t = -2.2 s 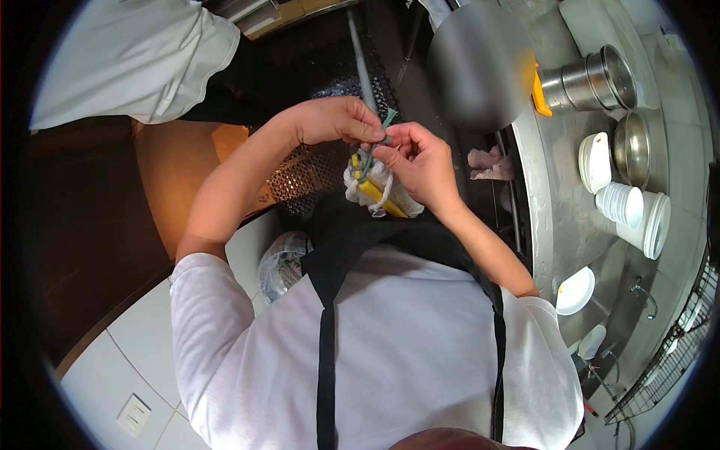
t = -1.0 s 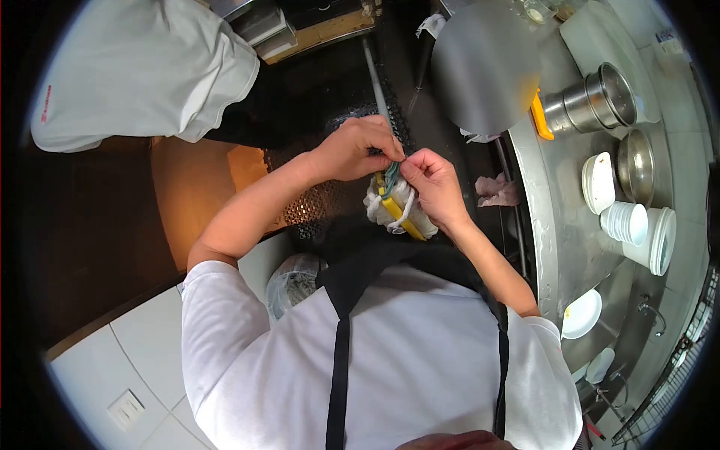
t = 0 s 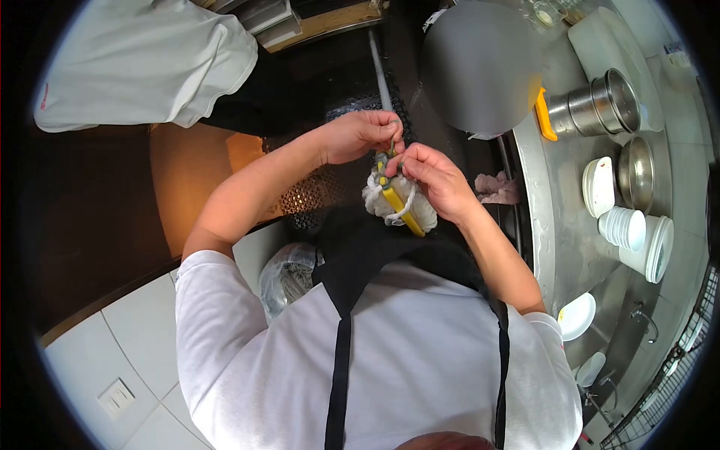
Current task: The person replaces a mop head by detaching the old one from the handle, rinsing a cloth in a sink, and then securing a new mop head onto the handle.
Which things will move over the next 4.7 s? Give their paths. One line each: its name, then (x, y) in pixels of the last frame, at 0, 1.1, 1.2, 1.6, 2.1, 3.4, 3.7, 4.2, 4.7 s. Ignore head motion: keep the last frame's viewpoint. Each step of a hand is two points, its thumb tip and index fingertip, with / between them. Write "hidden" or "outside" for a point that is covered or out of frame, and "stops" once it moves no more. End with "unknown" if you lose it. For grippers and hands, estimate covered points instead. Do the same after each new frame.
white string mop with yellow clamp and grey handle: (396, 200) (392, 180) (391, 179) (402, 185) (401, 172) (407, 178) (400, 183) (409, 181) (415, 183)
left hand: (399, 125)/(395, 139) (409, 127)/(400, 143) (418, 122)/(409, 138) (442, 131)/(429, 140) (401, 142)/(400, 156) (403, 171)/(395, 175) (398, 179)/(394, 180) (406, 175)/(406, 175) (394, 171)/(399, 165)
right hand: (406, 161)/(406, 173) (397, 179)/(405, 181) (400, 176)/(404, 185) (425, 168)/(416, 179) (409, 176)/(403, 187) (404, 186)/(399, 193) (417, 168)/(416, 170) (408, 185)/(418, 181) (418, 178)/(419, 180)

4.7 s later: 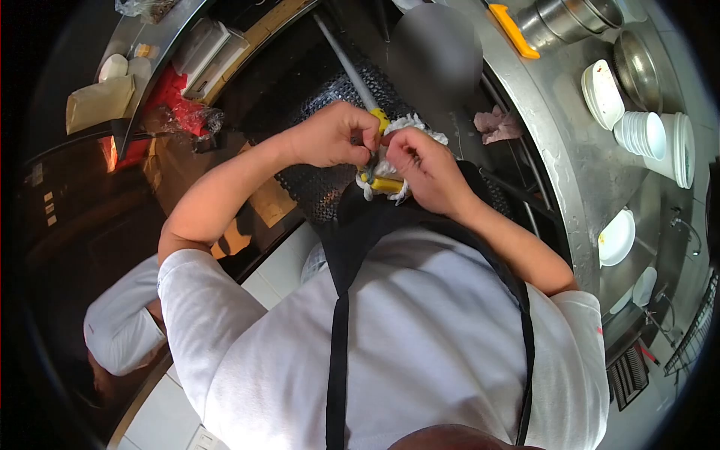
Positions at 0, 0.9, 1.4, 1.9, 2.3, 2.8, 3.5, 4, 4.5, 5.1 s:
white string mop with yellow clamp and grey handle: (388, 163) (391, 148) (390, 157) (420, 132) (512, 90) hidden (675, 209) (602, 216) (529, 232) (393, 322)
left hand: (365, 158)/(366, 151) (364, 149)/(361, 146) (359, 145)/(367, 136) (415, 110)/(416, 97) (459, 78)/(464, 44) (619, 48)/outside (592, 218)/(581, 174) (542, 210)/(533, 186) (449, 216)/(459, 191) (353, 271)/(379, 257)
right hand: (387, 159)/(390, 160) (390, 181)/(391, 174) (405, 195)/(402, 141) (406, 165)/(436, 99) (533, 107)/(539, 49) unknown

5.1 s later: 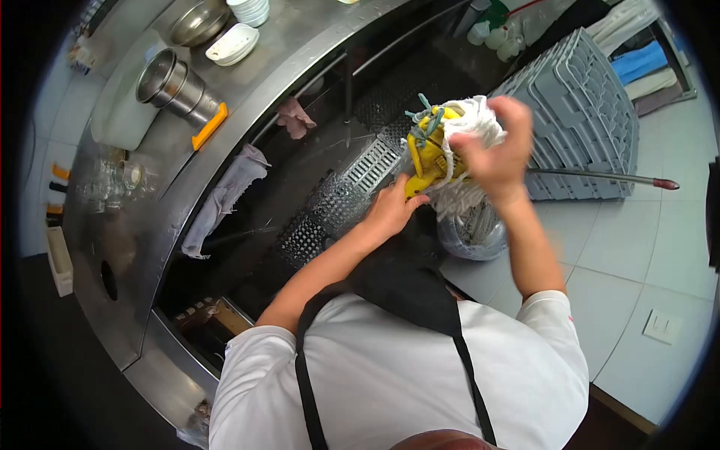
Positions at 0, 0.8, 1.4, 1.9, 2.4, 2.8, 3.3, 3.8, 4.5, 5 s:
white string mop with yellow clamp and grey handle: (446, 146) (467, 129) (498, 79) (492, 104) (495, 115) (504, 116) (507, 127) (510, 130) (509, 124) (515, 132)
left hand: (427, 198)/(411, 180) (442, 164)/(431, 158) (484, 81)/(493, 80) (492, 112)/(495, 98) (495, 122)/(498, 117) (508, 135)/(508, 117) (511, 138)/(515, 125) (512, 143)/(515, 129) (521, 148)/(515, 115) (490, 125)/(499, 134)
right hand: (472, 116)/(486, 96) (435, 192)/(439, 196) (409, 155)/(392, 172) (395, 161)/(379, 180) (390, 168)/(380, 188) (395, 168)/(385, 187) (395, 175)/(386, 193) (394, 180)/(384, 194) (387, 180)/(388, 186) (502, 181)/(515, 166)

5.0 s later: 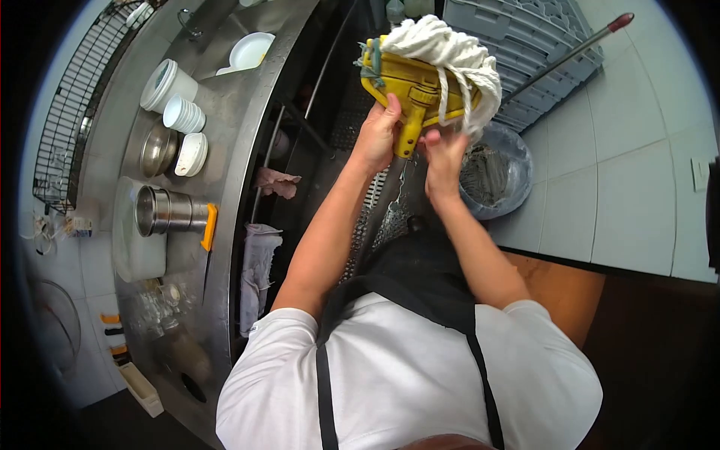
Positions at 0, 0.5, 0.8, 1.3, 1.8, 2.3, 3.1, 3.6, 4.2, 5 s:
white string mop with yellow clamp and grey handle: (423, 81) (449, 81) (441, 81) (450, 90) (451, 88) (457, 86) (463, 97) (484, 85) (478, 91) (473, 97)
left hand: (391, 94)/(414, 93) (426, 93)/(443, 95) (438, 106)/(440, 99) (431, 99)/(448, 98) (449, 107)/(449, 93) (437, 95)/(454, 95) (466, 117)/(460, 98) (492, 115)/(491, 105) (494, 111)/(486, 110) (486, 92)/(492, 81)
right hand: (434, 135)/(454, 110) (440, 98)/(484, 95) (452, 104)/(471, 97) (444, 110)/(476, 94) (456, 110)/(476, 95) (450, 95)/(475, 84) (485, 105)/(483, 95) (543, 84)/(499, 58) (530, 80)/(485, 82) (522, 72)/(482, 86)

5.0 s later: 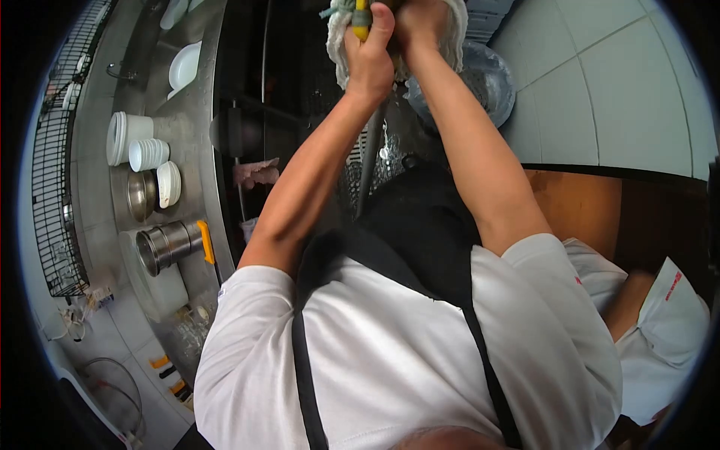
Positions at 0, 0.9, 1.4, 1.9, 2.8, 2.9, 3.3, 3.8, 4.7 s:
white string mop with yellow clamp and grey handle: (385, 16) (395, 24) (380, 30) (386, 40) (392, 50) (390, 49) (358, 47) (413, 95) (391, 94)
left hand: (378, 2)/outside (309, 12)/outside (296, 18)/(346, 2) (312, 19)/(356, 10) (343, 42)/(369, 31) (344, 39)/(367, 28) (315, 41)/(336, 31) (373, 70)/(398, 73) (319, 86)/(388, 75)
right hand: outside/(403, 1) outside outside (419, 69)/(436, 28) (456, 26)/(456, 39) (458, 11)/(461, 11) (441, 98)/(432, 57) (496, 19)/(498, 21) (379, 134)/(375, 100)

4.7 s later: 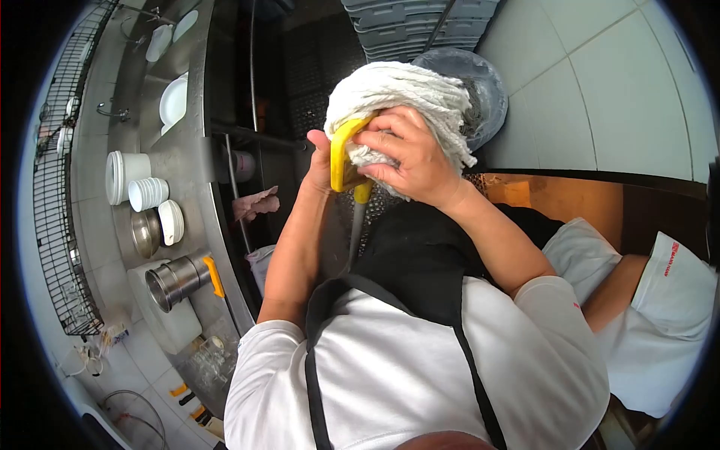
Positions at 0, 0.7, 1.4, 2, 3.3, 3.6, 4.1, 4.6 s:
white string mop with yellow clamp and grey handle: (377, 129) (366, 132) (358, 121) (350, 144) (353, 159) (351, 151) (354, 144) (329, 158)
left hand: (305, 129)/(372, 107) (310, 106)/(369, 95) (339, 112)/(376, 114) (367, 144)/(352, 107) (365, 163)/(338, 122) (350, 164)/(332, 121) (348, 194)/(331, 146) (287, 169)/(324, 146)
right hand: (369, 171)/(361, 139) (369, 155)/(341, 148) (368, 175)/(381, 140) (415, 158)/(411, 160) (351, 118)/(343, 105) (343, 201)/(344, 189) (346, 220)/(341, 199) (357, 142)/(363, 118)

